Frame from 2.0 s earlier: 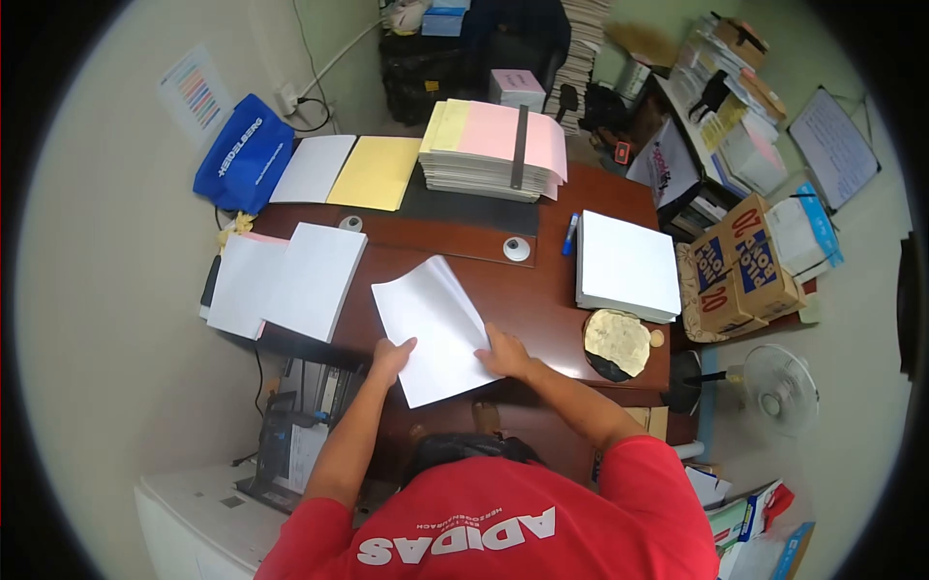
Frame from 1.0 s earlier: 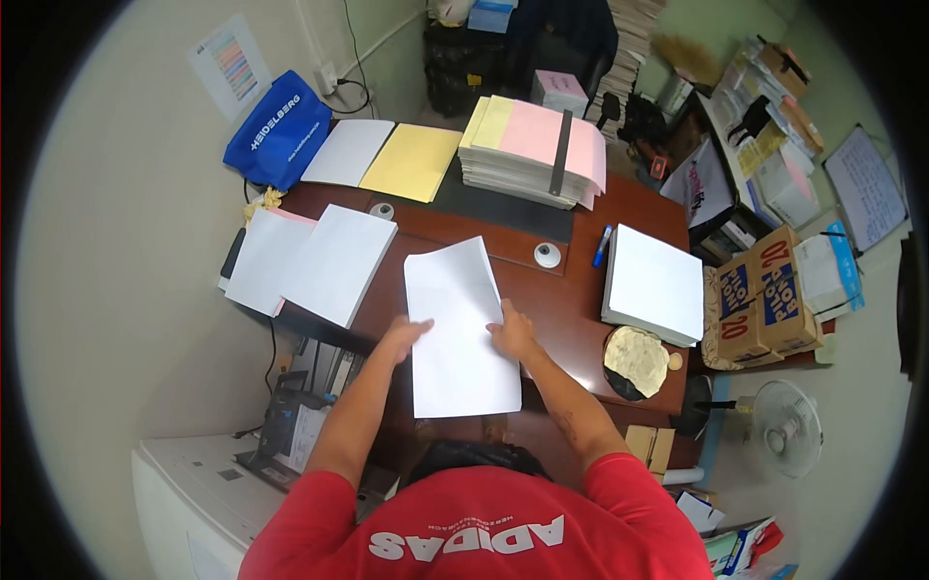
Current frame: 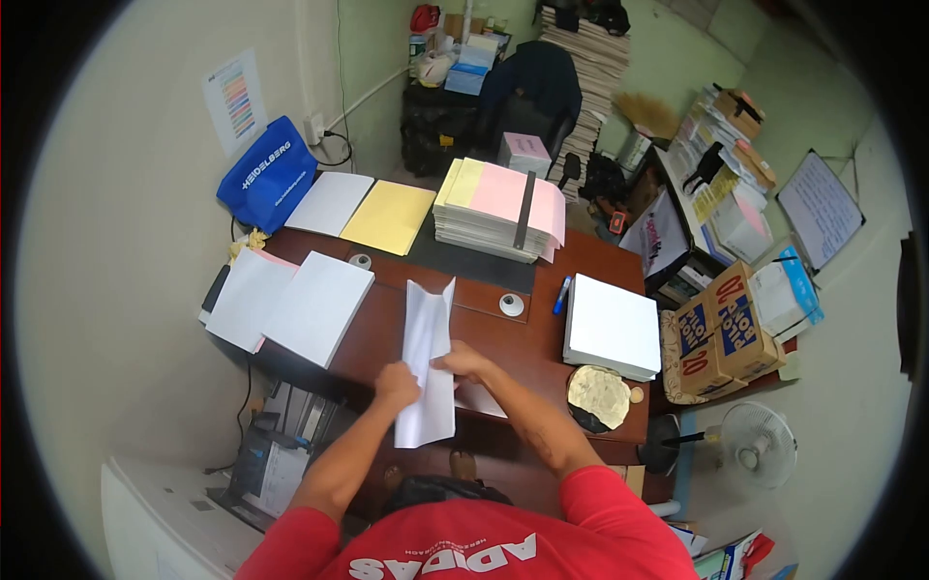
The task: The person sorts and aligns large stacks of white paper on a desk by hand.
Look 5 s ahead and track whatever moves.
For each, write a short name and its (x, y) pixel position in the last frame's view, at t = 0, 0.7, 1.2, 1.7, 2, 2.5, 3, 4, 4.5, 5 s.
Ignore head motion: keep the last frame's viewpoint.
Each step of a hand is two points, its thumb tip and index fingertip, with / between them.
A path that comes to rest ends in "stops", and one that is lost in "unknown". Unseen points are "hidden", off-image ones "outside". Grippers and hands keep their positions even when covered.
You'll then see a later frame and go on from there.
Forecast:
stack of white paper: (427, 365) (427, 371) (421, 369) (437, 373) (426, 364) (414, 364) (419, 378) (433, 325) (445, 341) (440, 348)
left hand: (416, 384)/(402, 377) (402, 384)/(395, 375) (398, 347)/(392, 345) (402, 362)/(414, 329) (396, 357)/(392, 337) (408, 378)/(394, 378) (390, 386)/(380, 390) (404, 350)/(392, 332) (423, 359)/(403, 327) (429, 372)/(414, 353)
right hand: (433, 365)/(437, 366) (446, 380)/(450, 387) (455, 378)/(455, 385) (457, 381)/(461, 392) (452, 379)/(457, 390) (414, 376)/(428, 373) (446, 384)/(457, 387) (465, 355)/(474, 335) (469, 355)/(487, 327) (480, 360)/(490, 334)

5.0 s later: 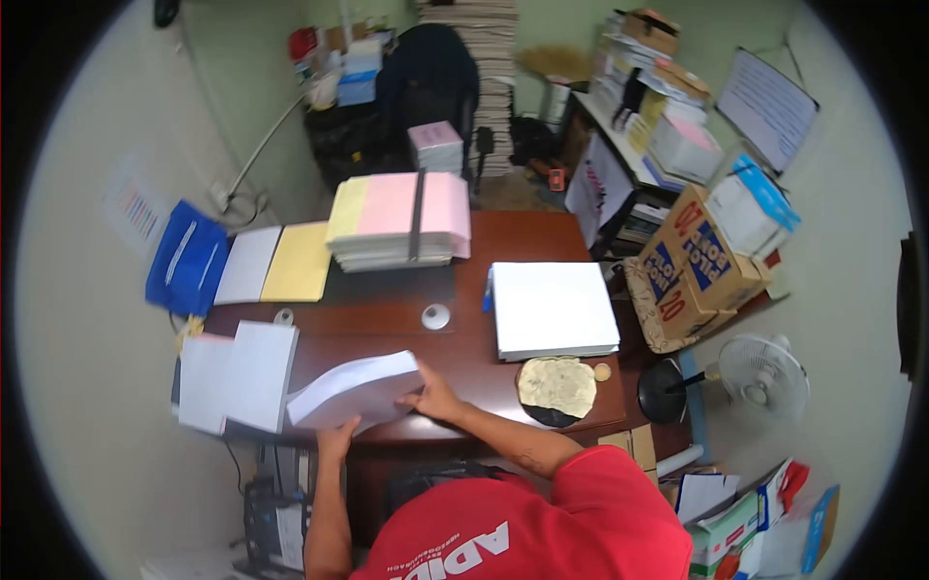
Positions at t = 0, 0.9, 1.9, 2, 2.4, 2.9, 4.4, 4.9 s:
stack of white paper: (357, 393) (377, 391) (357, 403) (355, 399) (323, 357) (338, 380) (385, 408) (401, 411)
left hand: (357, 418)/(340, 402) (357, 412)/(343, 405) (339, 398)/(335, 398) (344, 402)/(333, 397) (294, 378)/(299, 368) (319, 388)/(315, 367) (310, 435)/(345, 424) (367, 436)/(347, 425)
right hand: (398, 396)/(401, 366) (405, 408)/(404, 393) (393, 417)/(399, 402) (375, 408)/(387, 394) (359, 385)/(359, 370) (358, 387)/(378, 363) (428, 418)/(432, 416) (429, 390)/(434, 388)

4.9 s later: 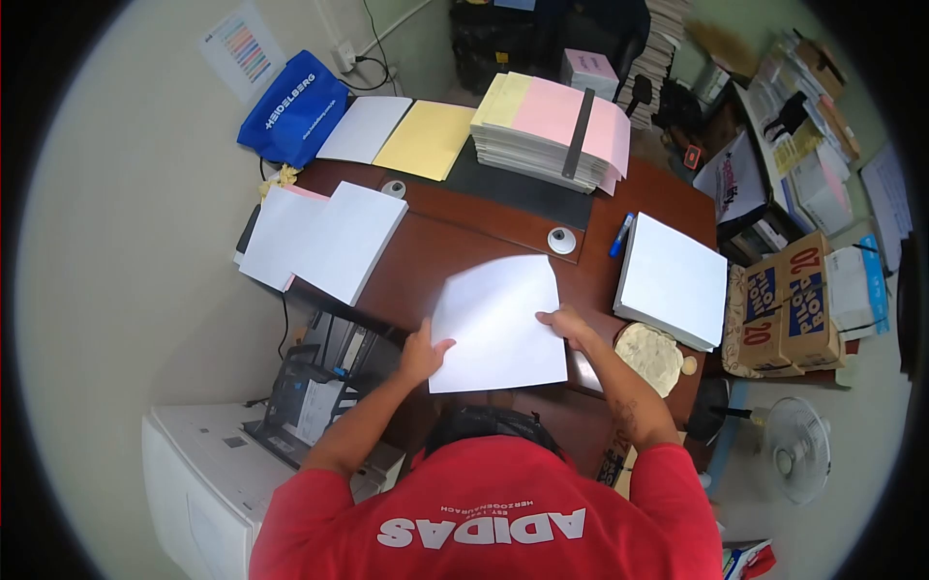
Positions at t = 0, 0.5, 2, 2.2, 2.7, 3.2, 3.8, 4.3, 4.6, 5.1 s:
stack of white paper: (498, 325) (494, 311) (478, 299) (490, 304) (489, 293) (490, 306) (482, 308) (483, 238) (495, 287) (487, 299)
left hand: (452, 339)/(433, 320) (448, 308)/(430, 293) (436, 303)/(426, 306) (450, 311)/(434, 302) (457, 264)/(457, 282) (448, 312)/(428, 313) (463, 306)/(445, 309) (413, 282)/(415, 267) (450, 304)/(439, 280) (448, 315)/(432, 280)
right hand: (535, 314)/(538, 313) (527, 316)/(537, 304) (531, 314)/(539, 299) (525, 301)/(532, 305) (531, 304)/(544, 298) (524, 302)/(537, 285) (495, 303)/(503, 302) (540, 284)/(544, 267) (544, 298)/(560, 277) (532, 319)/(555, 284)

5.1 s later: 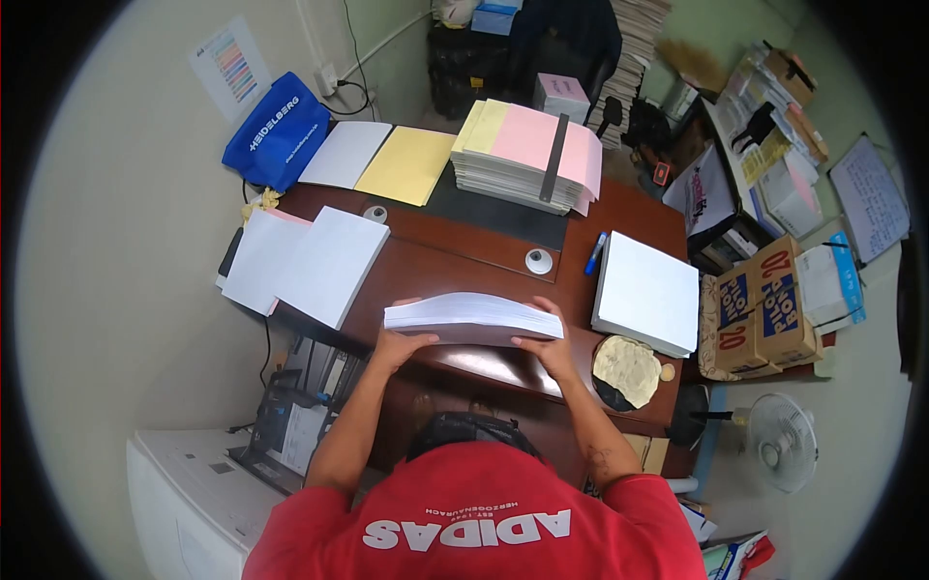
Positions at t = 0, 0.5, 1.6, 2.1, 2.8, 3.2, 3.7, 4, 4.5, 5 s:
stack of white paper: (473, 319) (464, 335) (441, 323) (443, 323) (455, 273) (459, 300) (450, 319) (452, 318) (448, 321) (440, 329)
left hand: (436, 335)/(419, 302) (427, 321)/(426, 317) (403, 326)/(396, 320) (408, 316)/(404, 317) (385, 281)/(396, 275) (410, 307)/(409, 284) (409, 324)/(401, 284) (411, 323)/(409, 295) (404, 330)/(399, 313) (424, 361)/(428, 359)
right hand: (517, 336)/(537, 303) (506, 317)/(512, 314) (490, 358)/(506, 345) (492, 339)/(503, 314) (509, 311)/(510, 302) (501, 328)/(522, 310) (488, 342)/(516, 322) (486, 340)/(507, 326) (485, 328)/(499, 308) (472, 363)/(474, 372)

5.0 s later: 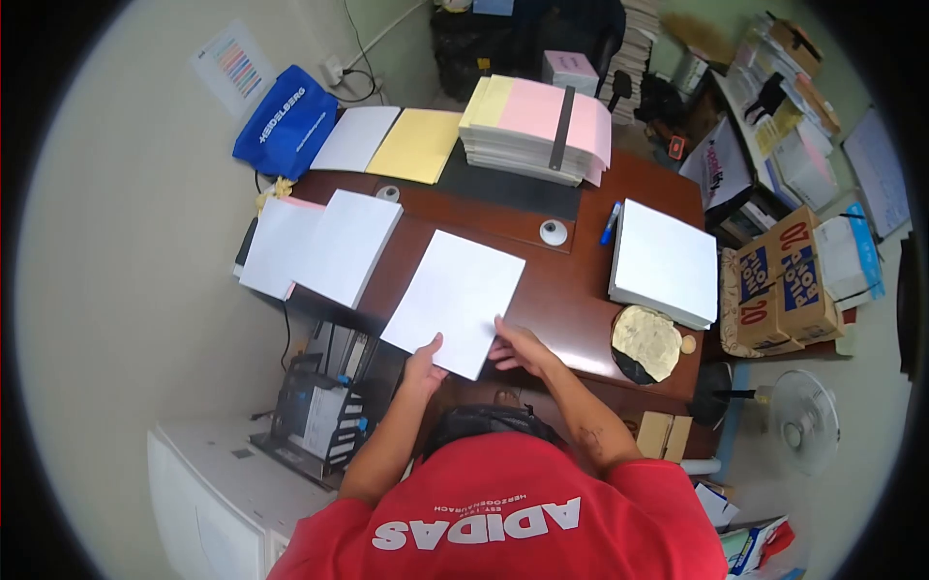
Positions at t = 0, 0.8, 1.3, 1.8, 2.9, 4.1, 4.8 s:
stack of white paper: (454, 302) (490, 317) (482, 323) (475, 312) (478, 309) (464, 311) (471, 312)
left hand: (439, 335)/(444, 333) (464, 350)/(450, 334) (455, 327)/(435, 309) (446, 306)/(425, 294) (451, 302)/(436, 288) (429, 290)/(431, 304) (435, 307)/(427, 307)
right hand: (487, 334)/(491, 345) (518, 329)/(516, 332) (509, 314)/(512, 317) (501, 317)/(507, 317) (496, 303)/(497, 300) (490, 316)/(495, 308) (494, 314)/(500, 303)

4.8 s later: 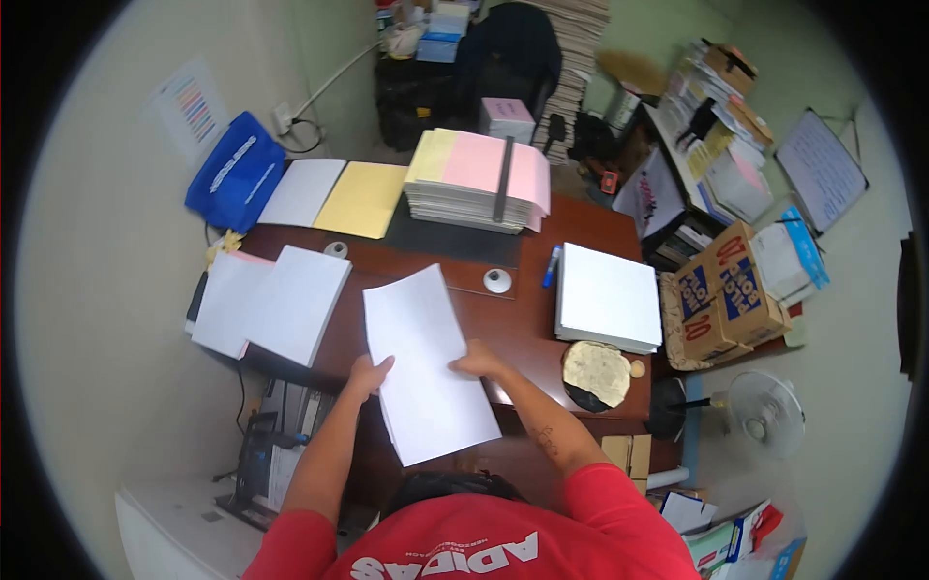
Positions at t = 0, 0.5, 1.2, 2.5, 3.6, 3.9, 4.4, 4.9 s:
stack of white paper: (425, 364) (420, 361) (426, 364) (432, 325) (434, 329) (436, 341) (418, 367) (409, 332)
left hand: (390, 361)/(382, 362) (396, 342)/(386, 347) (386, 330)/(393, 345) (412, 355)/(396, 335) (410, 335)/(391, 315) (338, 372)/(401, 356) (376, 400)/(387, 399) (371, 373)/(367, 359)
right hand: (449, 364)/(453, 353) (446, 370)/(457, 355) (458, 353)/(456, 357) (463, 346)/(475, 314) (462, 321)/(468, 301) (460, 366)/(455, 340) (523, 335)/(513, 364) (481, 338)/(471, 332)

